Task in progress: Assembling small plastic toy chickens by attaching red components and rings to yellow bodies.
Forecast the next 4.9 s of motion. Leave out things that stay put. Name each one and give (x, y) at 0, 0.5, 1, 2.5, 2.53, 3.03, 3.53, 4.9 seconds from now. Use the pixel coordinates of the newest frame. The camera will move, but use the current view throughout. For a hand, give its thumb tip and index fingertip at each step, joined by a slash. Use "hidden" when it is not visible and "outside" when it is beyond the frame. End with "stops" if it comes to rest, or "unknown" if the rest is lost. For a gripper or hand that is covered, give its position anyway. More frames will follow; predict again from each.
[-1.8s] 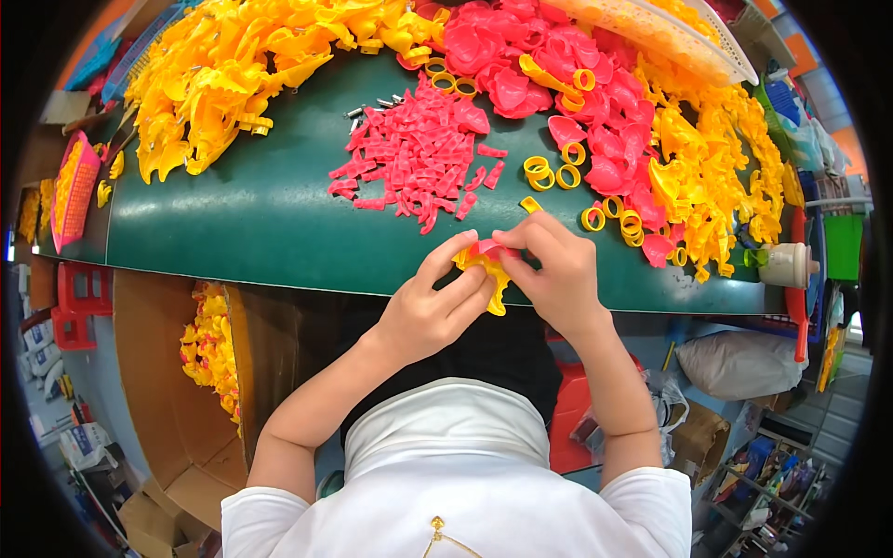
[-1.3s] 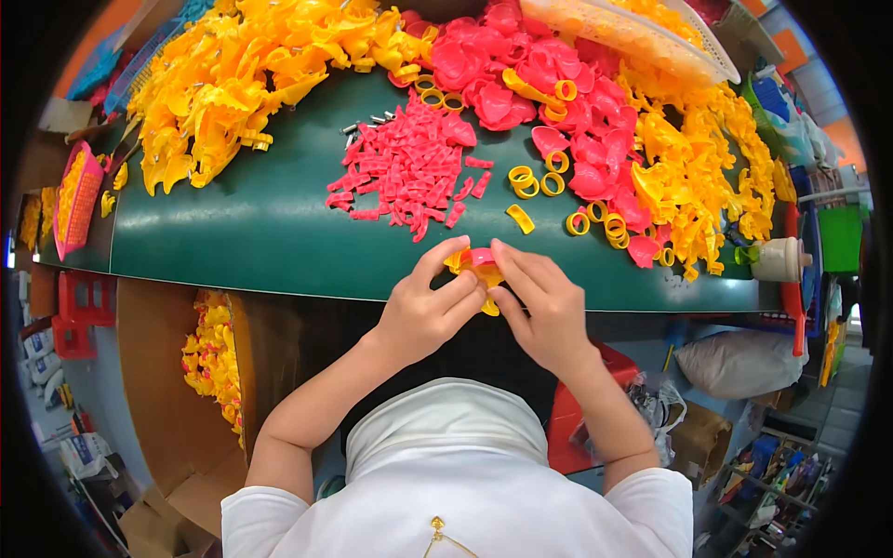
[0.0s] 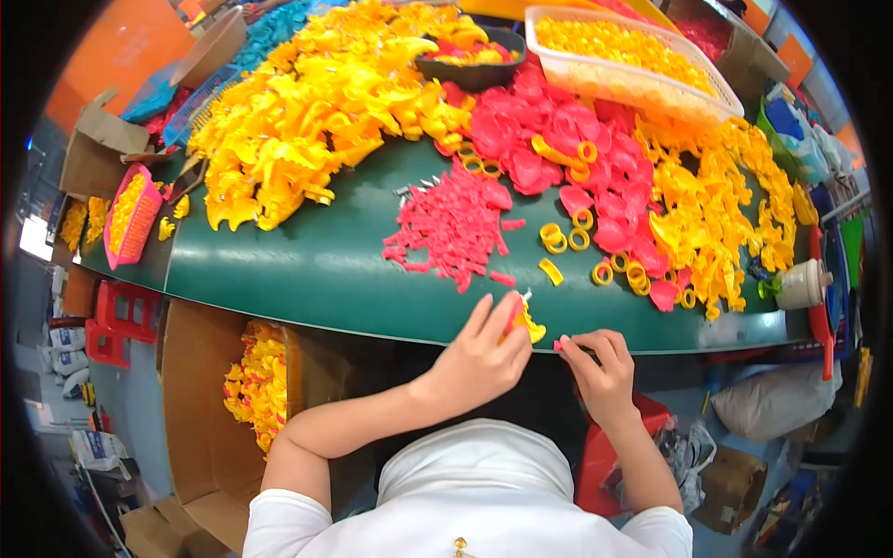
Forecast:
yellow chicken body half with metal pin: (527, 324) (519, 323) (507, 317) (506, 328) (505, 328) (500, 323) (508, 331) (552, 308)
red rounded belly shell: (515, 310) (508, 315) (500, 311) (516, 357) (515, 358) hidden hidden hidden
small red comb strip: (560, 345) (530, 315) (523, 313) (514, 319) (513, 319) (505, 318) (509, 326) (565, 294)
yellow chicken cover half: hidden hidden hidden (540, 326) (537, 326) (525, 323) (517, 316) (568, 289)
yellow plastic ring: (551, 233) (551, 233) (551, 233) (551, 233) (551, 233) (551, 233) (551, 233) (531, 311)
left hand: (510, 350)/(517, 332) (510, 345)/(512, 332) (510, 344)/(520, 329) (508, 355)/(499, 286) (509, 356)/(501, 287) (522, 358)/(497, 291) (519, 338)/(503, 293) (523, 330)/(524, 299)
right hand: (564, 354)/(563, 336) (538, 327)/(540, 318) (536, 334)/(533, 315) (536, 349)/(545, 292) (533, 349)/(541, 295) (524, 349)/(518, 302) (527, 343)/(527, 320) (557, 316)/(576, 287)

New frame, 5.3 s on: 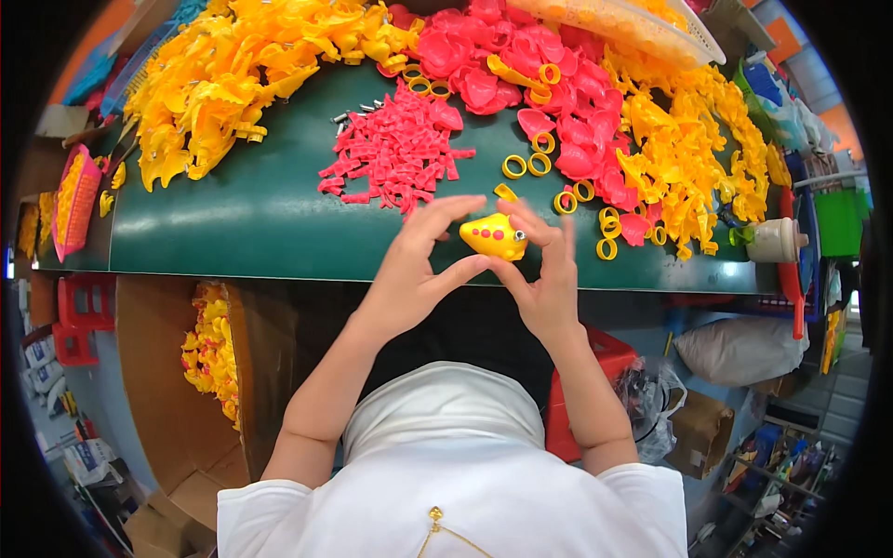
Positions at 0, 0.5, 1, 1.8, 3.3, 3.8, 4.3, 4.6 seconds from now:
yellow chicken body half with metal pin: (490, 244) (497, 232) (416, 251) hidden hidden hidden hidden hidden
yellow chicken cover half: (497, 225) (502, 213) (427, 212) hidden hidden hidden hidden hidden
yellow plastic ring: (484, 249) (472, 260) (456, 273) hidden hidden hidden hidden hidden
small red comb strip: hidden hidden hidden (424, 177) (526, 239) (512, 252) stops
left hand: (483, 266)/(481, 207) (483, 234)/(483, 208) (365, 230)/(395, 204) (223, 213)/(218, 198) (493, 290)/(489, 267) (486, 278)/(491, 266) (477, 279)/(500, 262) (482, 280)/(499, 266)
right hand: (494, 259)/(514, 225) (494, 253)/(518, 204) (549, 242)/(553, 208) (425, 184)/(413, 168) (534, 253)/(538, 246) (514, 268)/(520, 261) (523, 266)/(527, 257) (526, 276)/(522, 257)

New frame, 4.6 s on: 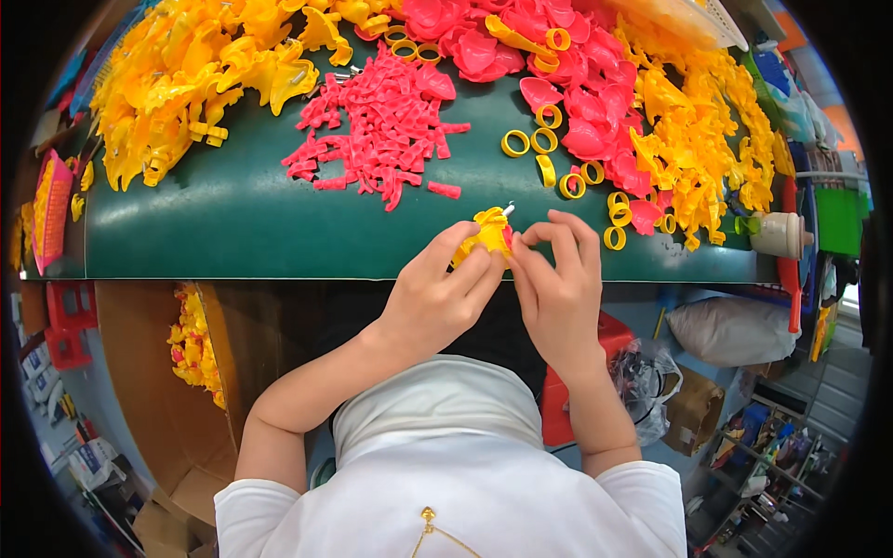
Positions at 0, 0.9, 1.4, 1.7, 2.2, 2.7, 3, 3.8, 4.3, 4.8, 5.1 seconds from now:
yellow chicken body half with metal pin: (487, 234) (463, 227) (451, 225) (452, 223) (456, 223) (478, 329) (494, 286) (454, 274) (454, 271) (467, 261) (471, 270)
small red comb strip: (508, 236) (483, 257) (482, 266) (482, 264) (482, 269) (506, 330) (512, 257) (466, 252) (468, 255) (471, 244) (475, 262)
red rounded belly shell: hidden hidden (477, 220) (476, 219) (479, 221) (465, 299) (463, 283) (473, 306) hidden hidden hidden
yellow chicken cover half: hidden hidden hidden hidden hidden hidden hidden (511, 265) (489, 268) (478, 234) (478, 249)
left hand: (472, 270)/(491, 255) (469, 282)/(475, 248) (466, 288)/(475, 248) (467, 288)/(474, 247) (466, 287)/(476, 250) (417, 253)/(490, 286) (446, 271)/(489, 254) (454, 314)/(455, 213) (472, 321)/(462, 219) (479, 281)/(457, 210) (483, 279)/(471, 243)
right hand: (522, 264)/(517, 244) (547, 81)/(528, 62) (492, 223)/(484, 202) (491, 227)/(488, 206) (499, 235)/(492, 210) (501, 298)/(488, 271) (646, 188)/(651, 166) (493, 302)/(496, 222) (477, 294)/(482, 232) (503, 272)/(492, 241) (486, 288)/(491, 253)

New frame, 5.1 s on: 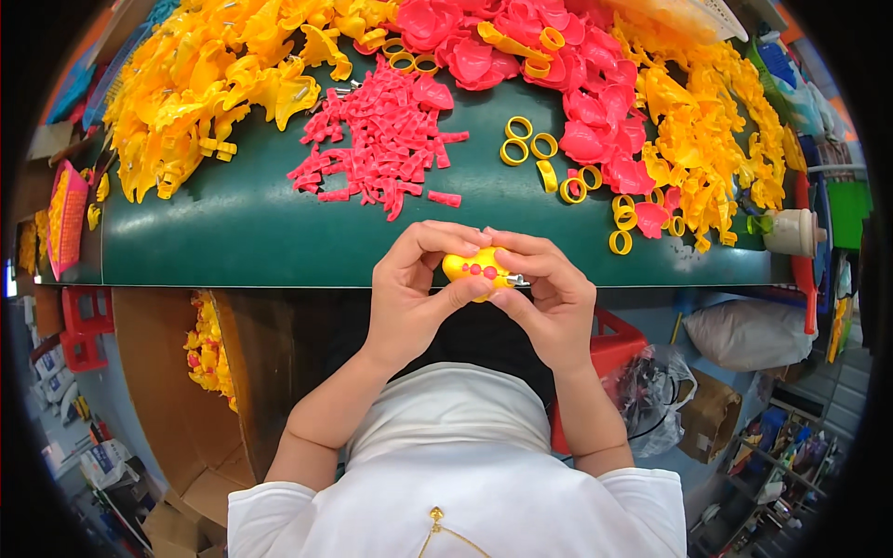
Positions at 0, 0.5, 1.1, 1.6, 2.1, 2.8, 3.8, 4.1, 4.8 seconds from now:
yellow chicken body half with metal pin: (473, 278) (484, 275) (597, 234) (535, 213) (490, 224) (486, 227) hidden hidden hidden
small red comb strip: (477, 269) (487, 265) hidden hidden (485, 206) (473, 188) hidden hidden hidden
yellow chicken cover half: (480, 257) (494, 254) hidden hidden (494, 199) hidden hidden hidden hidden
yellow plastic ring: (513, 152) (513, 152) (502, 195) (484, 224) (485, 244) (487, 277) hidden hidden hidden
left hand: (485, 286)/(472, 251) (494, 284)/(484, 252) (496, 214)/(499, 196) (479, 242)/(478, 188) (454, 261)/(450, 193) (461, 217)/(448, 195) (369, 240)/(381, 216) (507, 150)/(524, 129) (510, 155)/(528, 139)
right hand: (490, 296)/(493, 260) (496, 296)/(505, 259) (574, 260)/(623, 225) (519, 248)/(549, 179) (492, 256)/(489, 186) (508, 249)/(500, 177) (561, 244)/(574, 230) (621, 217)/(627, 208) (590, 211)/(593, 199)

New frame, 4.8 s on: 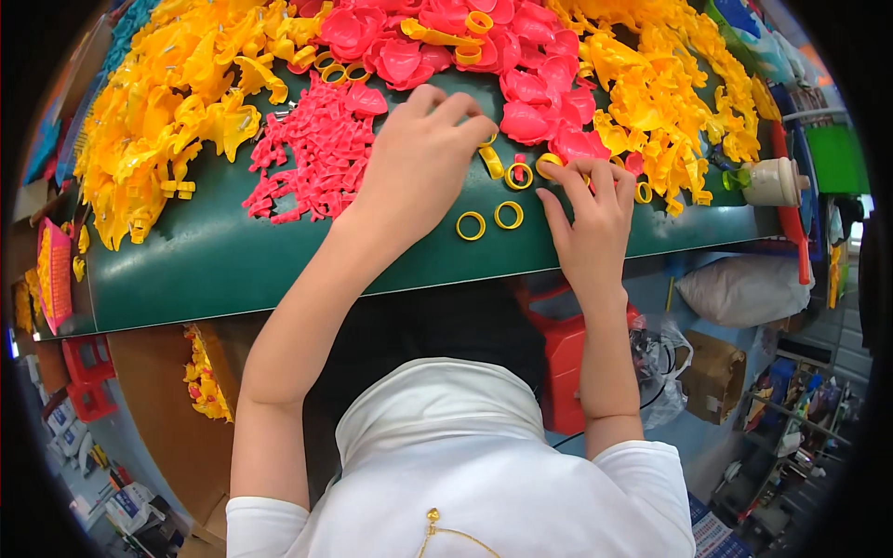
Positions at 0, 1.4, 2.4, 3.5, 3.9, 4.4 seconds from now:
yellow plastic ring: (509, 215) (511, 221) (443, 194) stops
yellow plastic ring: (487, 137) (400, 165) stops
yellow plastic ring: (491, 162) (447, 224) (475, 188) stops
yellow plastic ring: (550, 166) (453, 168) stops
yellow chicken body half: (232, 126) (232, 126) (232, 126) (352, 248) (371, 270) (382, 293)
small metal spring pin: hidden hidden hidden (390, 232) (394, 243) (425, 283)
left hand: (455, 147)/(471, 129) (439, 240)/(431, 225) (253, 174)/(246, 163) (362, 286)/(355, 277) (381, 318)/(371, 275) (364, 307)/(368, 288)
right hand: (547, 191)/(549, 178) (518, 220)/(518, 186) (395, 98)/(399, 84) (405, 256)/(391, 248) (415, 243)/(399, 225) (427, 295)/(429, 282)

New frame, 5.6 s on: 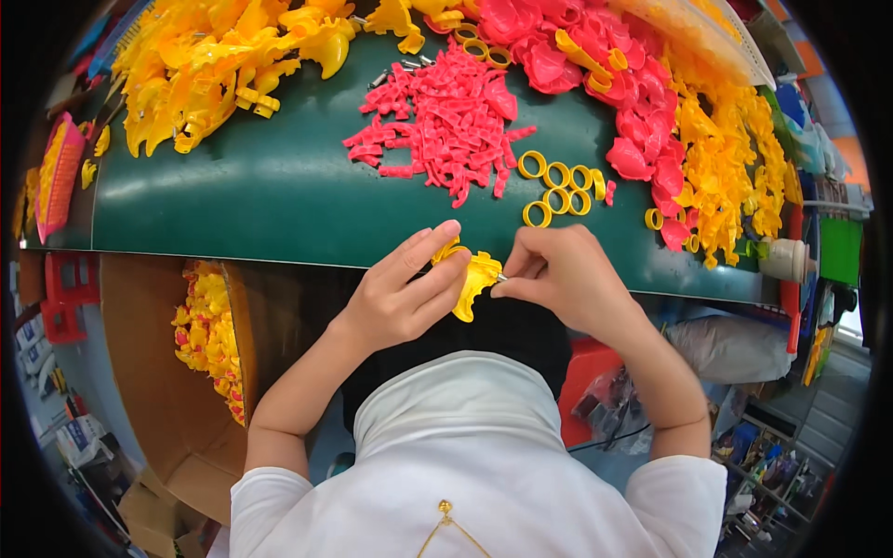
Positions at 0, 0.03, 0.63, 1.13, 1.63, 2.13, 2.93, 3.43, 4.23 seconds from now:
yellow chicken body half: (473, 276) (472, 276) (468, 252) (476, 270) (497, 259) (486, 265) (472, 240) (472, 238) (466, 226)
small metal spring pin: (501, 279) (502, 277) (505, 271) (513, 267) (515, 231) (518, 255) (513, 250) (510, 260) hidden
small red comb strip: (500, 184) (500, 184) (499, 170) (538, 257) (518, 258) (499, 280) (486, 269) stops
red rounded belly shell: hidden hidden hidden hidden hidden hidden (576, 74) (490, 203) (485, 225)
left hand: (449, 271)/(453, 273) (448, 273)/(452, 273) (459, 282)/(467, 266) (447, 299)/(469, 276) (472, 295)/(494, 278) (475, 292)/(468, 281) (461, 275)/(474, 253) (465, 274)/(475, 250) (470, 273)/(480, 250)
right hand: (506, 290)/(523, 279) (510, 277)/(524, 267) (513, 186)/(515, 178) (547, 269)/(548, 260) (524, 273)/(528, 268) (558, 217)/(562, 210) (582, 74)/(576, 77) (494, 219)/(505, 209) (495, 229)/(511, 231)

